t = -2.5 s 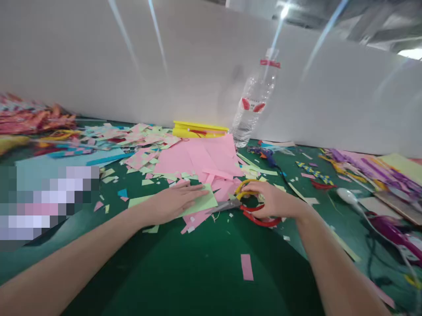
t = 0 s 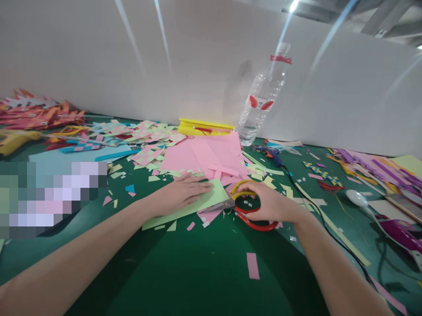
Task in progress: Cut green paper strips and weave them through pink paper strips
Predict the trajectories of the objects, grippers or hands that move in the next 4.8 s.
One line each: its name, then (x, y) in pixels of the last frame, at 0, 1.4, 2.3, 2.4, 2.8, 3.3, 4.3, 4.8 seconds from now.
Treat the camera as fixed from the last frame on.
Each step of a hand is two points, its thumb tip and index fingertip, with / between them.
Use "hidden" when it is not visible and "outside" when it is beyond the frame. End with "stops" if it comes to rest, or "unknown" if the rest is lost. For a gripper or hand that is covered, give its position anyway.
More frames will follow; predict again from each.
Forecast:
red and yellow handled scissors: (237, 204) (237, 208) (229, 209) (228, 209) (219, 215) (215, 217) (205, 227) (212, 222)
right hand: (249, 213)/(233, 196) (249, 217)/(236, 199) (243, 217)/(231, 201) (241, 218)/(229, 201) (232, 225)/(221, 205) (230, 225)/(217, 209) (218, 236)/(207, 216) (225, 229)/(213, 213)

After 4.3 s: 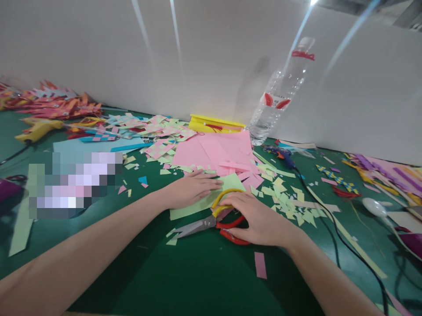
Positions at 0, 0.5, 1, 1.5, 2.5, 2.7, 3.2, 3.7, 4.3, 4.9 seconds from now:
red and yellow handled scissors: (216, 222) (222, 218) (258, 173) (265, 168) (265, 177) (270, 170) (248, 200) (226, 211) (217, 216) (218, 218)
light green paper sheet: (206, 200) (207, 196) (208, 193) (210, 192) (212, 185) (212, 186) (206, 184) (201, 186) (205, 191) (210, 192)
left hand: (211, 192)/(222, 188) (208, 185)/(217, 183) (202, 204)/(206, 182) (206, 204)/(209, 179) (204, 177)/(199, 179) (203, 175)/(201, 177) (201, 172)/(193, 178) (201, 169)/(197, 173) (208, 178)/(205, 178) (210, 187)/(212, 174)
right hand: (228, 232)/(218, 212) (236, 226)/(225, 210) (259, 183)/(265, 169) (265, 176)/(275, 166) (261, 183)/(270, 171) (267, 176)/(280, 167) (257, 211)/(249, 185) (238, 222)/(228, 201) (228, 229)/(219, 205) (231, 230)/(221, 207)

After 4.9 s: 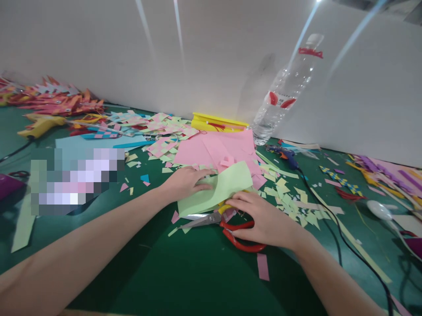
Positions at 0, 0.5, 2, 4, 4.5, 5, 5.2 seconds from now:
red and yellow handled scissors: (222, 219) (225, 227) (276, 177) stops
folded light green paper strip: hidden hidden (211, 165) (236, 158) (239, 165) (245, 162) (250, 168)
left hand: (212, 186)/(214, 173) (212, 186)/(215, 172) (199, 153)/(191, 135) (278, 285)/(301, 309) (216, 189)/(211, 172) (214, 186)/(208, 189) (211, 183)/(209, 182)
right hand: (234, 230)/(224, 207) (242, 233)/(226, 213) (231, 193)/(226, 174) (234, 172)/(220, 176) (225, 179)/(226, 171) (224, 178)/(222, 173) (219, 181)/(218, 176)

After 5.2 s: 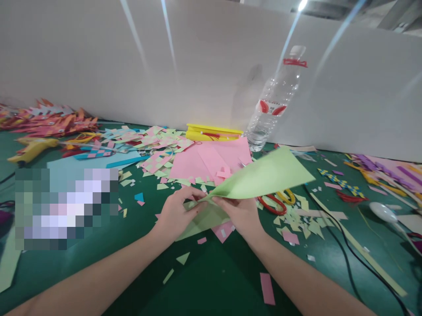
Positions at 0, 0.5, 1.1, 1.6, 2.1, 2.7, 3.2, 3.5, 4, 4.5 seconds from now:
folded light green paper strip: (245, 182) (249, 183) (244, 179) (249, 182) (253, 186) (236, 180) (242, 182) (240, 180) stops
left hand: (206, 200)/(205, 199) (210, 201)/(206, 209) (211, 201)/(207, 207) (210, 201)/(206, 209) (212, 203)/(207, 209) (213, 208)/(208, 212) (216, 210)/(210, 214) (219, 211)/(208, 221) (219, 211)/(210, 222) (221, 215)/(207, 224)
right hand: (214, 198)/(214, 192) (214, 197)/(218, 194) (214, 198)/(214, 193) (216, 196)/(218, 192) (219, 195)/(221, 184) (220, 193)/(217, 190) (218, 197)/(217, 192) stops

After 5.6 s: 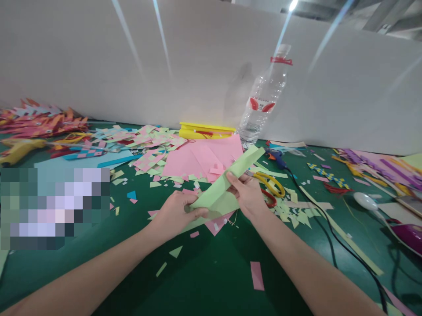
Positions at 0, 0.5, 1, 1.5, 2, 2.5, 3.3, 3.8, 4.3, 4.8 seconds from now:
red and yellow handled scissors: (268, 185) (268, 185) (268, 185) (268, 185) (268, 185) (268, 185) (268, 185) (253, 181) (254, 181) (259, 175)
folded light green paper strip: (225, 181) (225, 182) (223, 187) (218, 162) (225, 188) (215, 171) (180, 199) (178, 200) (177, 201) (171, 201)
left hand: (210, 209)/(200, 218) (210, 207)/(197, 217) (207, 212)/(184, 217) (204, 200)/(200, 209) (211, 218)/(185, 222) (187, 182)/(185, 173) (194, 195)/(202, 193) (200, 204)/(210, 199) (204, 209)/(214, 197) (195, 196)/(207, 190)
right hand: (226, 174)/(225, 175) (231, 171)/(230, 172) (255, 157)/(250, 162) (204, 195)/(202, 199) (243, 165)/(245, 166) (254, 161)/(253, 167) (221, 182)/(230, 199) (254, 182)/(255, 174) (255, 185)/(260, 179) (260, 183)/(264, 169)

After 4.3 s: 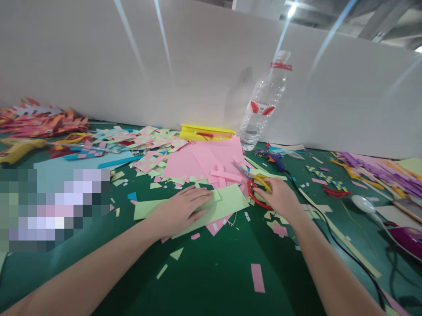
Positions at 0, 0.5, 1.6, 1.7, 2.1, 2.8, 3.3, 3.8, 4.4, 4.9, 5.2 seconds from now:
red and yellow handled scissors: (255, 183) (260, 178) (248, 205) (247, 206) (248, 206) (242, 207) (233, 210) (236, 208) (229, 210) (224, 212) (221, 214)
folded light green paper strip: (178, 203) (172, 203) (177, 203) (177, 204) (178, 203) (178, 202) (179, 203) (187, 208) stops
left hand: (204, 211)/(215, 199) (196, 198)/(207, 191) (193, 202)/(212, 202) (197, 204)/(213, 202) (188, 201)/(213, 201) (188, 200)/(212, 202) (192, 201)/(212, 202) (194, 199)/(214, 193) (193, 202)/(209, 201) stops
right hand: (255, 187)/(260, 182) (260, 186)/(264, 172) (257, 213)/(245, 197) (257, 213)/(245, 197) (259, 212)/(246, 196) (249, 214)/(241, 199) (243, 217)/(235, 200) (246, 216)/(237, 200) (242, 218)/(232, 201) (235, 220)/(227, 203) (232, 222)/(225, 205)

